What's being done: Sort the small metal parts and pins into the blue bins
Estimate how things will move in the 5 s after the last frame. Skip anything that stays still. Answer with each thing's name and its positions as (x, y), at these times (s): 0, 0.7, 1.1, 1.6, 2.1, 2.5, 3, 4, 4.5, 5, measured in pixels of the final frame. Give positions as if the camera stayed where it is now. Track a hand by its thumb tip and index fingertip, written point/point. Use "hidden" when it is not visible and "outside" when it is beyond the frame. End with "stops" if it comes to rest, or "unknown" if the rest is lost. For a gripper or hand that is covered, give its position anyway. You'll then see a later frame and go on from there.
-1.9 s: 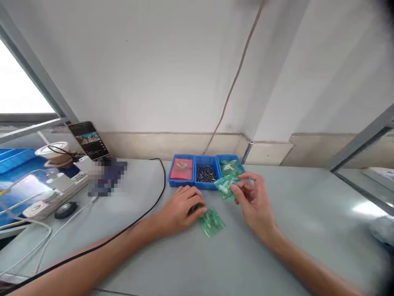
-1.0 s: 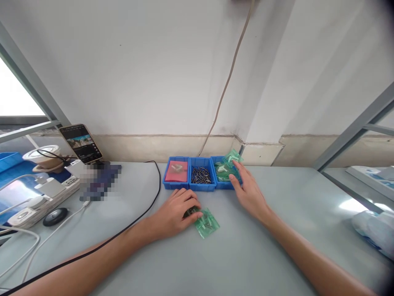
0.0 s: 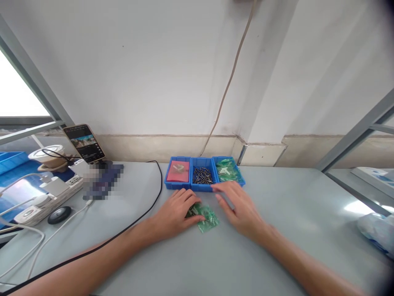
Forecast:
green plastic bag of small metal parts: (196, 211) (191, 209) (203, 200) (203, 199) (202, 201) (209, 201) (206, 206) (205, 201) stops
left hand: (205, 219)/(201, 206) (192, 194)/(195, 195) (193, 200)/(201, 192) (197, 201)/(194, 208) (200, 203)/(190, 217) (196, 204)/(201, 199) (197, 207)/(206, 198) (198, 201)/(196, 207) (202, 208)/(198, 210) (202, 206)/(197, 211)
right hand: (219, 196)/(211, 189) (205, 222)/(196, 223) (216, 200)/(208, 203) (214, 200)/(213, 209) (215, 207)/(204, 205) (215, 199)/(220, 212) (211, 202)/(219, 220) (210, 203)/(219, 214) (210, 203)/(215, 212) (210, 205)/(215, 211)

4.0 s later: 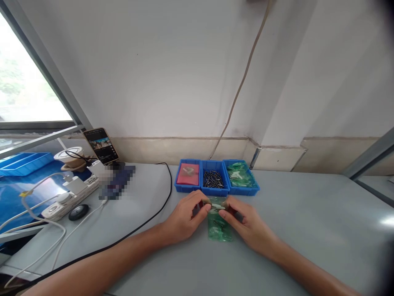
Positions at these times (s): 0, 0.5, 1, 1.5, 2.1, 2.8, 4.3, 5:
left hand: (209, 206)/(207, 211) (214, 213)/(209, 215) (213, 211)/(208, 215) (213, 213)/(207, 217) (214, 216)/(208, 219) (211, 210)/(208, 215) (209, 207)/(210, 194) (207, 211)/(218, 200)
right hand: (221, 208)/(231, 220) (222, 209)/(227, 218) (222, 210)/(227, 217) (220, 210)/(227, 219) (224, 209)/(228, 217) (223, 208)/(228, 218) (227, 203)/(230, 210) (225, 203)/(226, 210)

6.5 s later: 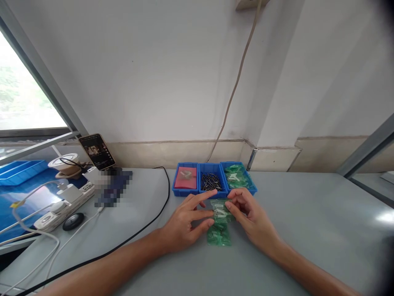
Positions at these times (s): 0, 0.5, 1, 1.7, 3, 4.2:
green plastic bag of small metal parts: (221, 210) (221, 205) (217, 208) (214, 208) (219, 206) (226, 199)
left hand: (212, 221)/(218, 218) (208, 216)/(219, 208) (207, 213)/(214, 199) (208, 213)/(206, 218) (210, 221)/(219, 204) (214, 229)/(220, 222)
right hand: (228, 201)/(229, 200) (233, 199)/(225, 205) (223, 210)/(230, 223) (222, 214)/(226, 215) (225, 207)/(231, 219) (237, 197)/(236, 190)

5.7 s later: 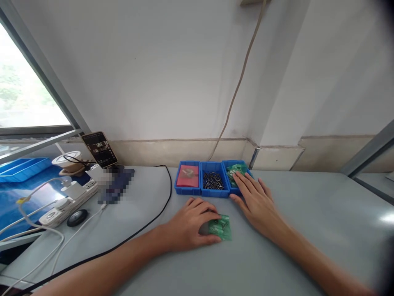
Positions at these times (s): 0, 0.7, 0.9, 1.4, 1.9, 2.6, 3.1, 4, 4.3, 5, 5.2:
green plastic bag of small metal parts: (219, 228) (220, 229) (219, 226) (220, 221) (216, 216) (213, 207) (221, 206) (215, 214) (216, 213) stops
left hand: (222, 245)/(223, 220) (222, 239)/(219, 225) (223, 248)/(220, 231) (219, 230)/(214, 227) (210, 215)/(207, 218) (206, 205)/(202, 217) (209, 213)/(214, 206) (213, 219)/(217, 209) (214, 219)/(212, 219) (209, 212)/(209, 211) (210, 213)/(210, 212)
right hand: (233, 194)/(233, 174) (233, 194)/(233, 174) (235, 192)/(233, 176) (232, 204)/(224, 198) (224, 215)/(224, 220) (225, 212)/(221, 201) (226, 207)/(234, 224) (224, 210)/(230, 227) (224, 210)/(222, 211) (224, 209)/(223, 215) (224, 210)/(222, 214)

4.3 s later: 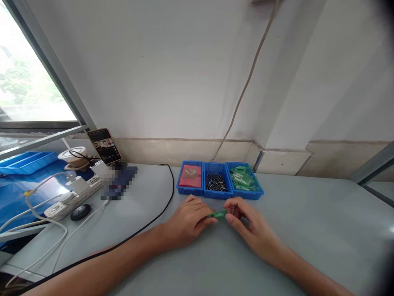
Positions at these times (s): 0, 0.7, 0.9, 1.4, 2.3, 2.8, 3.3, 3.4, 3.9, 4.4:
green plastic bag of small metal parts: (219, 215) (218, 212) (219, 211) (218, 212) (223, 206) (218, 206) (223, 207) (223, 207) (221, 214) (216, 204)
left hand: (216, 220)/(213, 221) (212, 214)/(212, 212) (212, 214)/(212, 213) (212, 214)/(212, 213) (209, 211)/(217, 198) (210, 207)/(208, 210) (212, 210)/(212, 210) (210, 209)/(212, 208) (207, 212)/(217, 205) (212, 211)/(213, 209)
right hand: (227, 212)/(224, 212) (226, 211)/(225, 216) (226, 212)/(224, 216) (227, 212)/(227, 219) (229, 203)/(230, 207) (227, 206)/(226, 217) (228, 202)/(239, 218) (228, 202)/(239, 218) (226, 207)/(238, 223) (229, 203)/(226, 208)

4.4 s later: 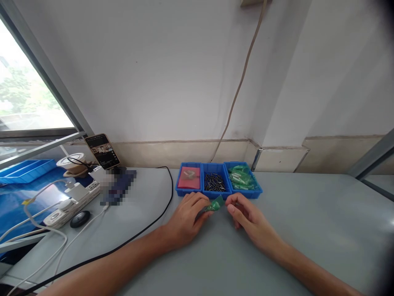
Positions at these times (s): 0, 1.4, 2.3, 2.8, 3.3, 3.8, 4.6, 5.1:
green plastic bag of small metal parts: (215, 205) (218, 207) (217, 210) (220, 218) (220, 206) (218, 205) (217, 212) (218, 215)
left hand: (211, 212)/(212, 210) (213, 218)/(216, 198) (216, 222)/(215, 201) (217, 224)/(219, 206) (213, 216)/(217, 204) (210, 211)/(216, 198) (212, 214)/(214, 211) (215, 218)/(215, 217)
right hand: (228, 203)/(226, 208) (223, 213)/(234, 223) (223, 215)/(222, 224) (225, 221)/(215, 221) (224, 210)/(222, 206) (226, 211)/(222, 203) (225, 211)/(225, 221) (222, 218)/(222, 218)

